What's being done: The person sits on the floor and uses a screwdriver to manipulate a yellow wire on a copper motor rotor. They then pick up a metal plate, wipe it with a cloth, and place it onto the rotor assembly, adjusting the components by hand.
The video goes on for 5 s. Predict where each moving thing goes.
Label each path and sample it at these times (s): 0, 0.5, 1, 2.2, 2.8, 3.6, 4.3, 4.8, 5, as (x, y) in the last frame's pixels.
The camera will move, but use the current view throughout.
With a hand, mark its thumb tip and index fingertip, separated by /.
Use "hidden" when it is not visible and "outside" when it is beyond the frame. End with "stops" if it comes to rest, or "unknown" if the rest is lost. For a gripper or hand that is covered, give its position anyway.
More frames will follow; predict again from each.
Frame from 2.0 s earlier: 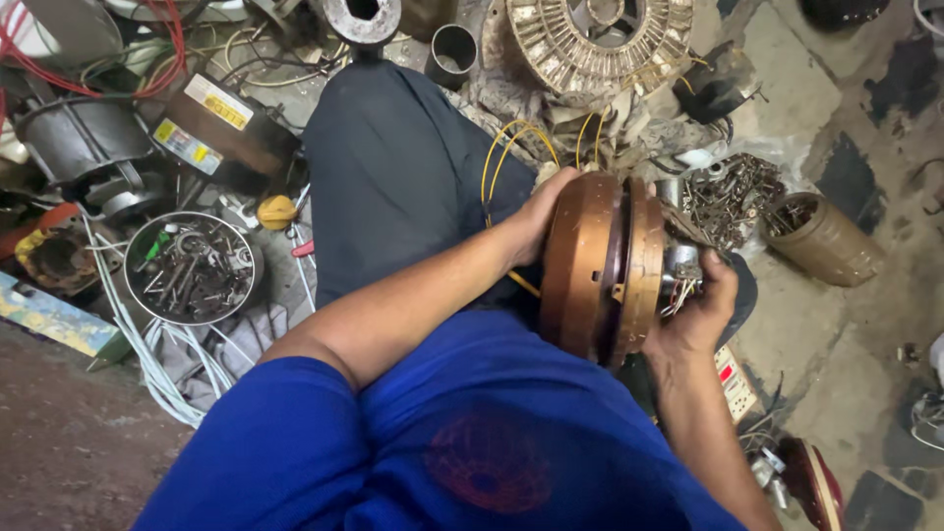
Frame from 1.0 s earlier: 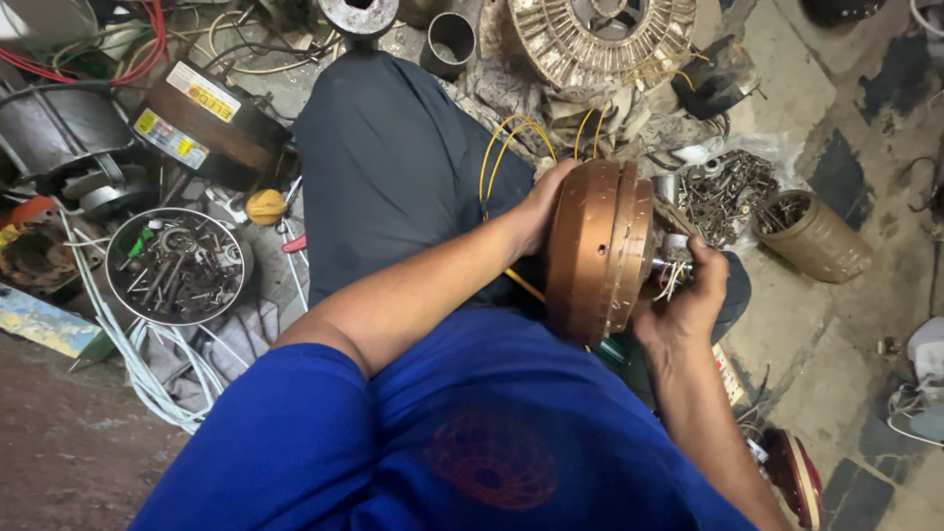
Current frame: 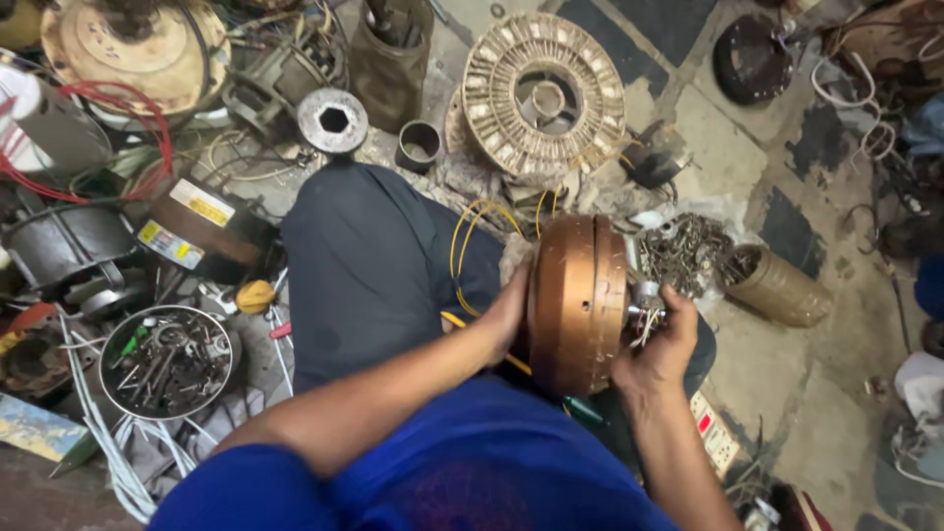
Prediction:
copper fan motor housing: (580, 304) (582, 286) (525, 305) (525, 299) (538, 306) (561, 317) (561, 284) (555, 290) (551, 287)
left hand: (526, 256)/(560, 264) (518, 229)/(580, 239) (505, 251)/(590, 258) (549, 251)/(588, 256) (554, 264)/(580, 266) (534, 177)/(540, 188) (603, 252)/(565, 201) (587, 242)/(590, 215) (568, 240)/(575, 214)
right hand: (672, 289)/(649, 285) (679, 270)/(637, 252) (598, 348)/(590, 290) (622, 286)/(586, 244) (644, 287)/(604, 276) (643, 304)/(625, 296) (624, 275)/(621, 245) (612, 281)/(617, 255) (613, 279)/(623, 251)

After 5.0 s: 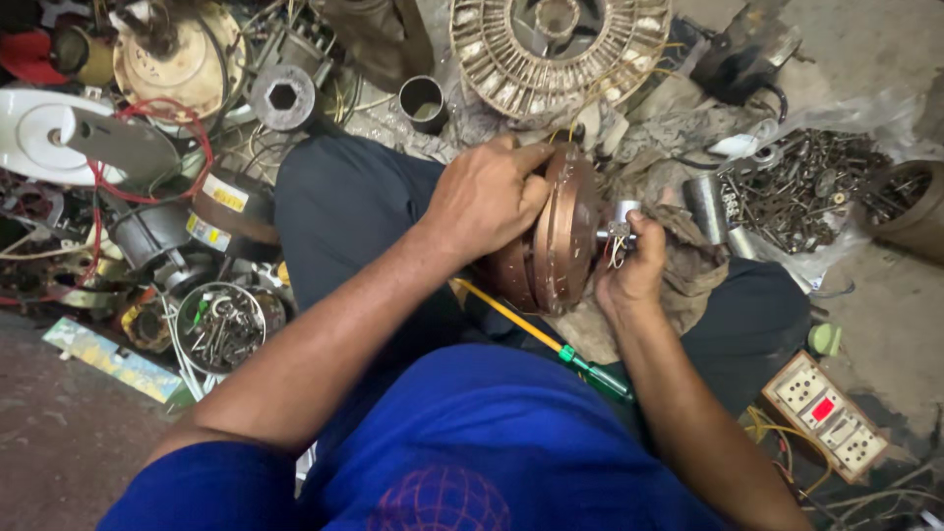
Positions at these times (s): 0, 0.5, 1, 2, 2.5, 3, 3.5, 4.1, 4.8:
copper fan motor housing: (549, 233) (549, 218) (556, 215) (576, 221) (590, 226) (597, 231) (617, 75) outside outside
left hand: (533, 178)/(547, 146) (523, 204)/(493, 208) (507, 214)/(491, 197) (510, 205)/(529, 192) (535, 183)/(560, 167) (558, 173)/(581, 158) (573, 51)/outside outside outside
right hand: (637, 216)/(664, 179) (642, 209)/(643, 174) (651, 204)/(629, 168) (652, 216)/(633, 177) (680, 221)/(655, 200) (706, 230)/(677, 209) (756, 65)/(723, 58) outside outside

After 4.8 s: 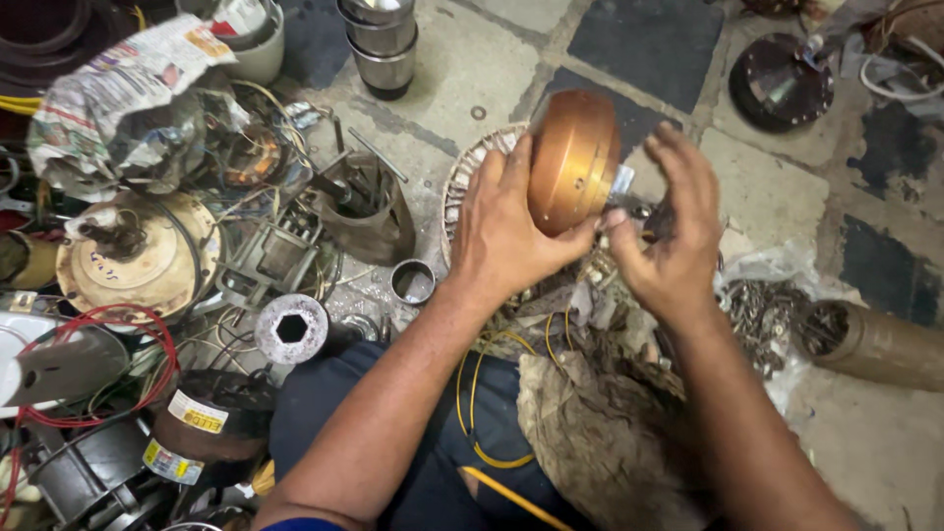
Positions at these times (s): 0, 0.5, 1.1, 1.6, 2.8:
copper fan motor housing: (572, 162) (559, 183) (567, 189) (544, 205) (544, 205)
left hand: (594, 224)/(524, 132) (577, 223)/(521, 140) (549, 174)/(517, 132) (476, 135)/(482, 114) (423, 100)/(515, 80)
right hand: (614, 208)/(654, 141) (702, 338)/(713, 310) (611, 122)/(619, 72) (552, 156)/(549, 119) (525, 126)/(518, 91)

